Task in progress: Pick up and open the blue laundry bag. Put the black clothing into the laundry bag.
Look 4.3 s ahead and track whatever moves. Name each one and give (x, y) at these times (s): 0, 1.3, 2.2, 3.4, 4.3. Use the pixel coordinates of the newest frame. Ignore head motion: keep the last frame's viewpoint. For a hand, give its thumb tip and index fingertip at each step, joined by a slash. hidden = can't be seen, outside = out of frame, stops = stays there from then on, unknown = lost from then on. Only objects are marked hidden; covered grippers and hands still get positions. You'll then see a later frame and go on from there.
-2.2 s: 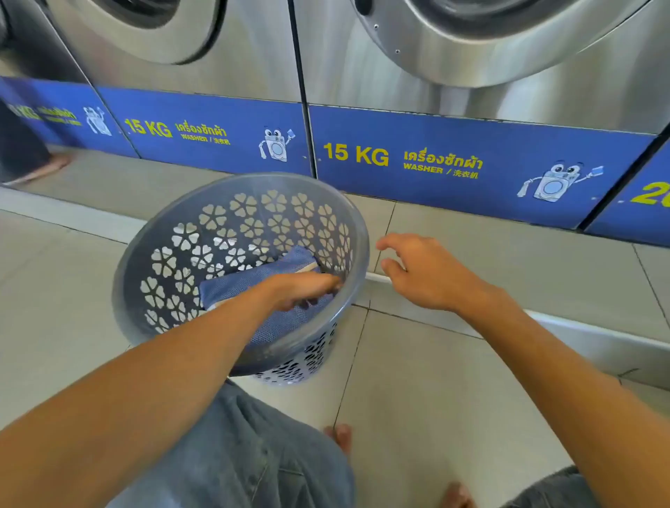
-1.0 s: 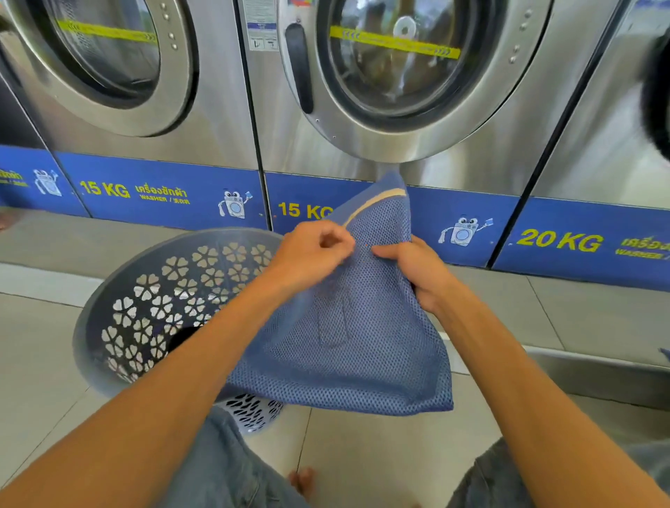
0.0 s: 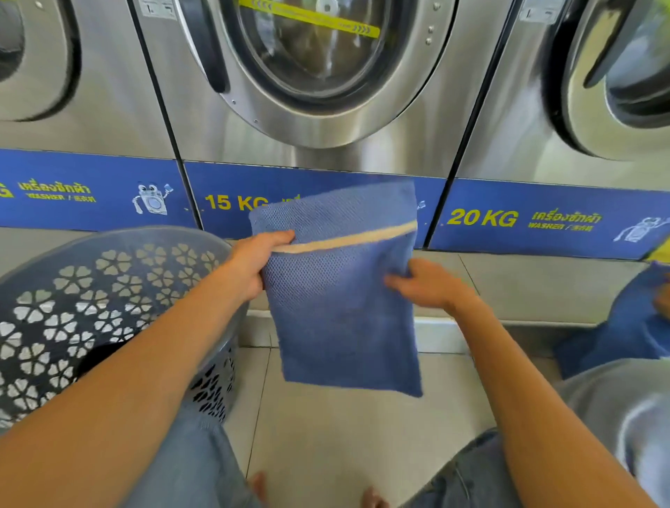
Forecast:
blue mesh laundry bag: (340, 293) (283, 319) (321, 316) (314, 337) (270, 350)
black clothing: (99, 356) (99, 356) (99, 356) (99, 356) (150, 374)
left hand: (296, 237)/(296, 239) (289, 257)/(284, 246) (296, 248)/(294, 238) (274, 329)/(271, 330) (197, 348)/(194, 334)
right hand: (387, 279)/(389, 285) (334, 271)/(327, 286) (359, 276)/(370, 287) (332, 309)/(329, 286) (269, 311)/(269, 304)

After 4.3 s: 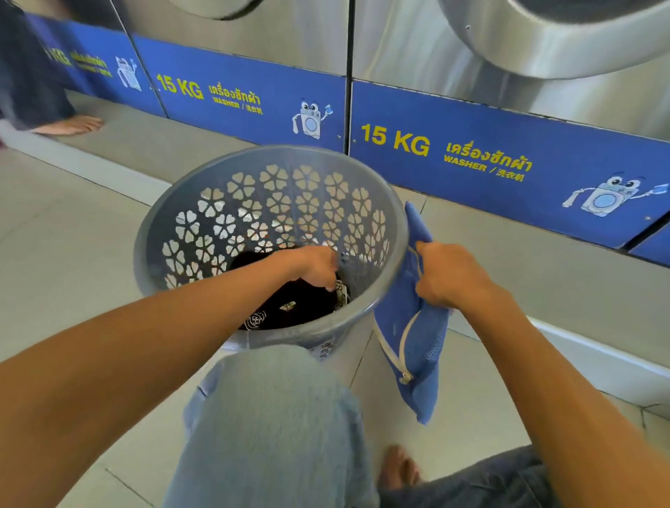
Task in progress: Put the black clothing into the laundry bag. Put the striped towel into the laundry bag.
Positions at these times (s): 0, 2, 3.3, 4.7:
blue mesh laundry bag: (411, 319) (502, 382) (429, 383) (403, 375)
black clothing: (288, 295) (440, 338) (411, 355) (381, 362)
left hand: (333, 287)/(330, 271) (406, 310)/(399, 311) (441, 335)/(426, 348) (375, 254)/(369, 257)
right hand: (421, 276)/(423, 268) (524, 311)/(519, 298) (487, 337)/(462, 297) (443, 337)/(418, 264)

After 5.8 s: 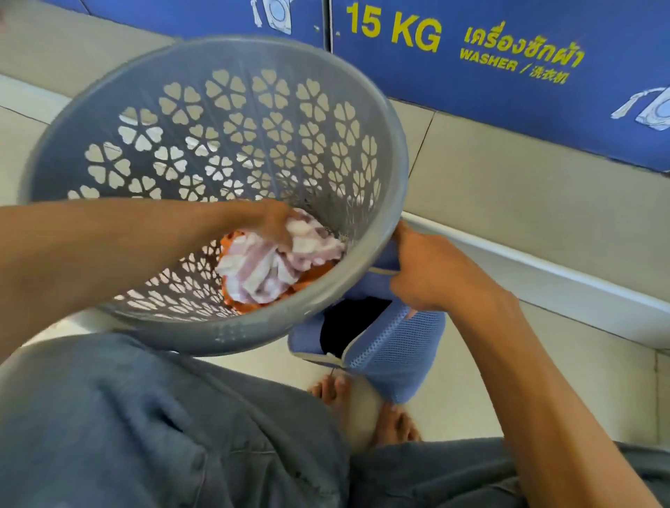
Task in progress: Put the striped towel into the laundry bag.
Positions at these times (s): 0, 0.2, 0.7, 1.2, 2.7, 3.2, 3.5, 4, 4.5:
blue mesh laundry bag: (382, 340) (385, 343) (388, 400) (475, 368) (448, 386) (458, 385) (465, 379) (417, 352) (415, 356)
black clothing: (349, 323) (352, 326) (372, 346) hidden hidden (408, 357) hidden hidden hidden
pink and white striped towel: (277, 257) (292, 187) (522, 397) (415, 340) (409, 300) (489, 274) (436, 292) (417, 299) (406, 283)
left hand: (291, 252)/(299, 233) (279, 167)/(295, 149) (454, 332)/(482, 317) (434, 295)/(424, 304) (423, 306)/(404, 302) (478, 325)/(484, 322) (444, 317)/(417, 303) (422, 312)/(404, 316) (436, 301)/(421, 273)
right hand: (392, 278)/(380, 218) (425, 278)/(409, 197) (500, 298)/(495, 276) (502, 294)/(489, 237) (527, 333)/(471, 285) (505, 309)/(494, 255) (522, 318)/(491, 260) (486, 303)/(490, 265) (470, 287)/(449, 250)

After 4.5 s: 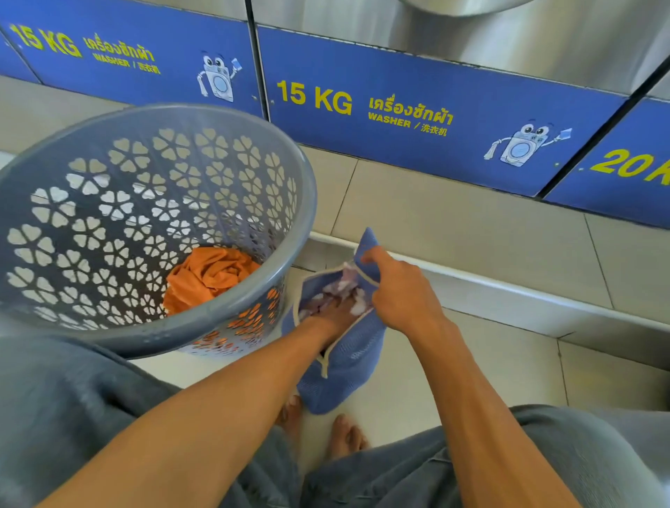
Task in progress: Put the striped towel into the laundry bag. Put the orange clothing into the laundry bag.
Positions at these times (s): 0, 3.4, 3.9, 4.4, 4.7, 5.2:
blue mesh laundry bag: (343, 351) hidden (337, 365) (345, 362) (354, 363) (353, 354)
pink and white striped towel: (337, 293) hidden hidden hidden (351, 283) hidden
orange clothing: (209, 279) hidden (341, 293) (343, 289) (353, 304) hidden

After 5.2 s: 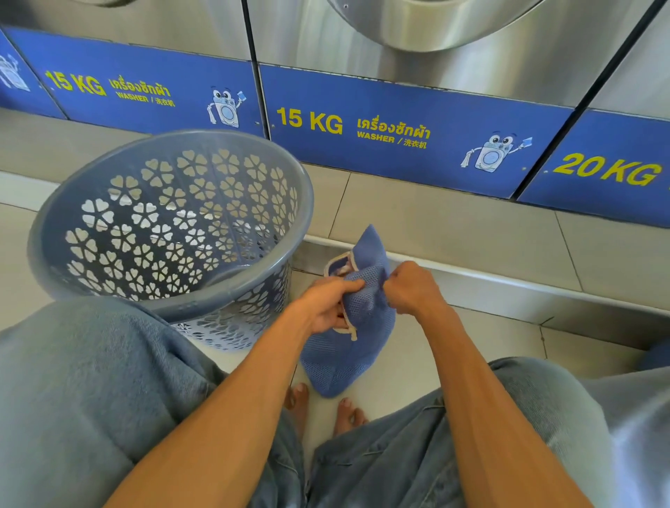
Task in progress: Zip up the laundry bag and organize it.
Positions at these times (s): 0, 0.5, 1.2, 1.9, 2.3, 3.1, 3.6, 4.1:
blue mesh laundry bag: (351, 330) (350, 334) (351, 333) (360, 336) (346, 331) (367, 335) (389, 340) (414, 299)
left hand: (366, 285)/(370, 287) (359, 287)/(339, 315) (357, 313)/(359, 317) (354, 288)/(357, 293) (334, 259)/(336, 265) (335, 317)/(307, 320) (376, 328)/(363, 321) (428, 247)/(406, 239)
right hand: (391, 285)/(390, 298) (375, 296)/(386, 315) (357, 312)/(378, 314) (363, 299)/(371, 289) (392, 347)/(401, 340) (401, 311)/(413, 308) (433, 323)/(435, 319) (472, 305)/(470, 302)

